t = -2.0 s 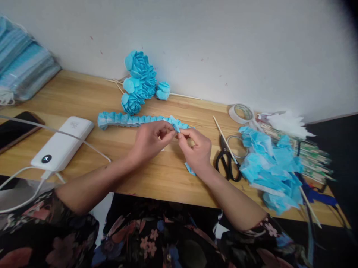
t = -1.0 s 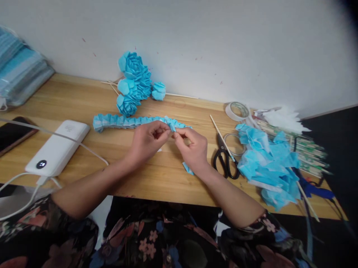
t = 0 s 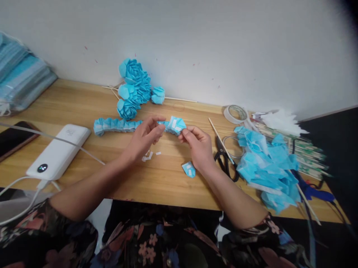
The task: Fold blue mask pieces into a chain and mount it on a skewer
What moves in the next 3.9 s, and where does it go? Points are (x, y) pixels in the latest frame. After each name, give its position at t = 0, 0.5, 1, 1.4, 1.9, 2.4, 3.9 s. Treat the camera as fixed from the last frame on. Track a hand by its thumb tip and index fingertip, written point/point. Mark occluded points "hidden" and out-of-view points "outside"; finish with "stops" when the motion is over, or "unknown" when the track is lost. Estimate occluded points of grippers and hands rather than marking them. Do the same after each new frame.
folded blue mask petal: (176, 125) (172, 128) (169, 128) (170, 131) (170, 132) (170, 132) (172, 135)
left hand: (165, 125)/(165, 123) (171, 136)/(165, 138) (169, 135)/(164, 137) (171, 137)/(165, 140) (171, 137)/(165, 141) (172, 138)/(163, 141) (171, 142)/(167, 143)
right hand: (182, 130)/(181, 136) (177, 133)/(176, 138) (180, 135)/(175, 137) (174, 138)/(173, 141) (176, 139)/(174, 143) (175, 138)/(174, 143) (173, 142)/(168, 126)

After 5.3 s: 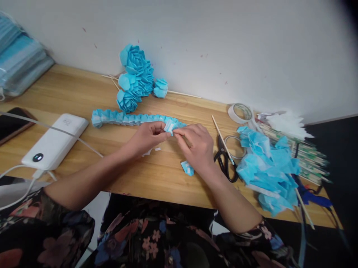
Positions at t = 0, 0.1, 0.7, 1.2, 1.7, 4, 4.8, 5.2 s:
folded blue mask petal: (170, 128) (170, 128) (171, 128) (173, 126) (178, 127) (177, 125) (169, 121) (165, 119)
left hand: (175, 135)/(165, 138) (174, 136)/(163, 138) (172, 137)/(160, 139) (171, 134)/(162, 136) (166, 126)/(166, 122) (125, 219)/(140, 207) (168, 119)/(164, 118) (159, 118)/(156, 122)
right hand: (177, 134)/(172, 135) (176, 134)/(172, 136) (177, 134)/(173, 138) (183, 129)/(181, 128) (183, 130)/(183, 117) (183, 129)/(182, 117) (175, 125)/(175, 109) (182, 118)/(175, 108)

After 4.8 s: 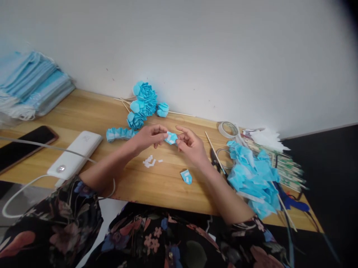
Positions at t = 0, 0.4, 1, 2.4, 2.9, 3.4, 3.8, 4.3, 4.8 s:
left hand: (170, 137)/(167, 135) (163, 136)/(160, 139) (168, 143)/(165, 145) (169, 140)/(165, 142) (165, 137)/(162, 140) (167, 138)/(165, 140) (165, 135)/(161, 137) (167, 137)/(162, 140) (168, 137)/(162, 141)
right hand: (176, 141)/(175, 128) (181, 136)/(176, 127) (175, 143)/(173, 136) (176, 142)/(174, 132) (171, 136)/(169, 127) (172, 139)/(168, 129) (174, 135)/(171, 127) (176, 134)/(173, 125) (173, 136)/(172, 139)

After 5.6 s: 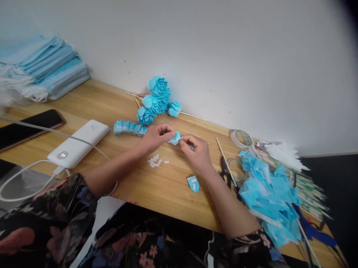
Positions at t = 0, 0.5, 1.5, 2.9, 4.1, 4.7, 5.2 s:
folded blue mask petal: (175, 138) (179, 142) (208, 138) (203, 140) (195, 146) (188, 148) (186, 145)
chain of folded blue mask pieces: (142, 130) (142, 130) (142, 130) (156, 134) (144, 131) stops
white power bank: (79, 144) (79, 144) (58, 154) (74, 153) (74, 147) stops
left hand: (177, 133)/(173, 136) (179, 141)/(176, 143) (116, 137)/(109, 110) (107, 137)/(109, 107) (193, 145)/(194, 142) (192, 150)/(186, 149) (189, 148)/(184, 148)
right hand: (181, 141)/(179, 144) (182, 142)/(181, 144) (212, 137)/(214, 140) (207, 138)/(208, 141) (201, 143)/(199, 146) (192, 148)/(191, 150) (194, 146)/(190, 141)

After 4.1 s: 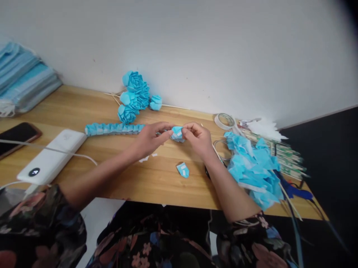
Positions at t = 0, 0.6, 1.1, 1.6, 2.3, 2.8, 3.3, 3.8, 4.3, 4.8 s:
folded blue mask petal: (177, 133) (171, 137) (168, 134) (174, 133) (174, 120) (158, 119) (157, 118) (156, 117) (158, 119) (161, 120)
left hand: (174, 132)/(176, 130) (174, 137)/(170, 138) (171, 136)/(167, 138) (174, 134)/(172, 136) (166, 122)/(165, 118) (161, 121)/(157, 124) (159, 119)/(155, 125) (160, 118)/(157, 123) (160, 118)/(157, 126) (162, 119)/(159, 127)
right hand: (181, 129)/(181, 133) (175, 136)/(175, 138) (175, 134)/(172, 130) (178, 132)/(176, 125) (180, 120)/(179, 114) (164, 119)/(163, 112) (168, 118)/(165, 117) (165, 120)/(161, 122) (165, 121)/(162, 123) (165, 121)/(164, 113)

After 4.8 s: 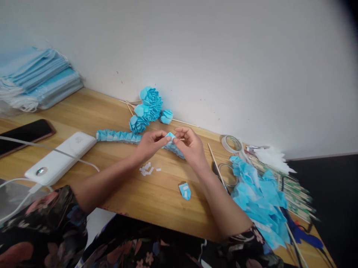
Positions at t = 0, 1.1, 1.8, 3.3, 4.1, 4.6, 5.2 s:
right hand: (175, 139)/(175, 131) (173, 140)/(173, 146) (174, 140)/(174, 146) (174, 140)/(175, 146) (183, 135)/(180, 133) (172, 143)/(171, 131) (174, 146)/(169, 134)

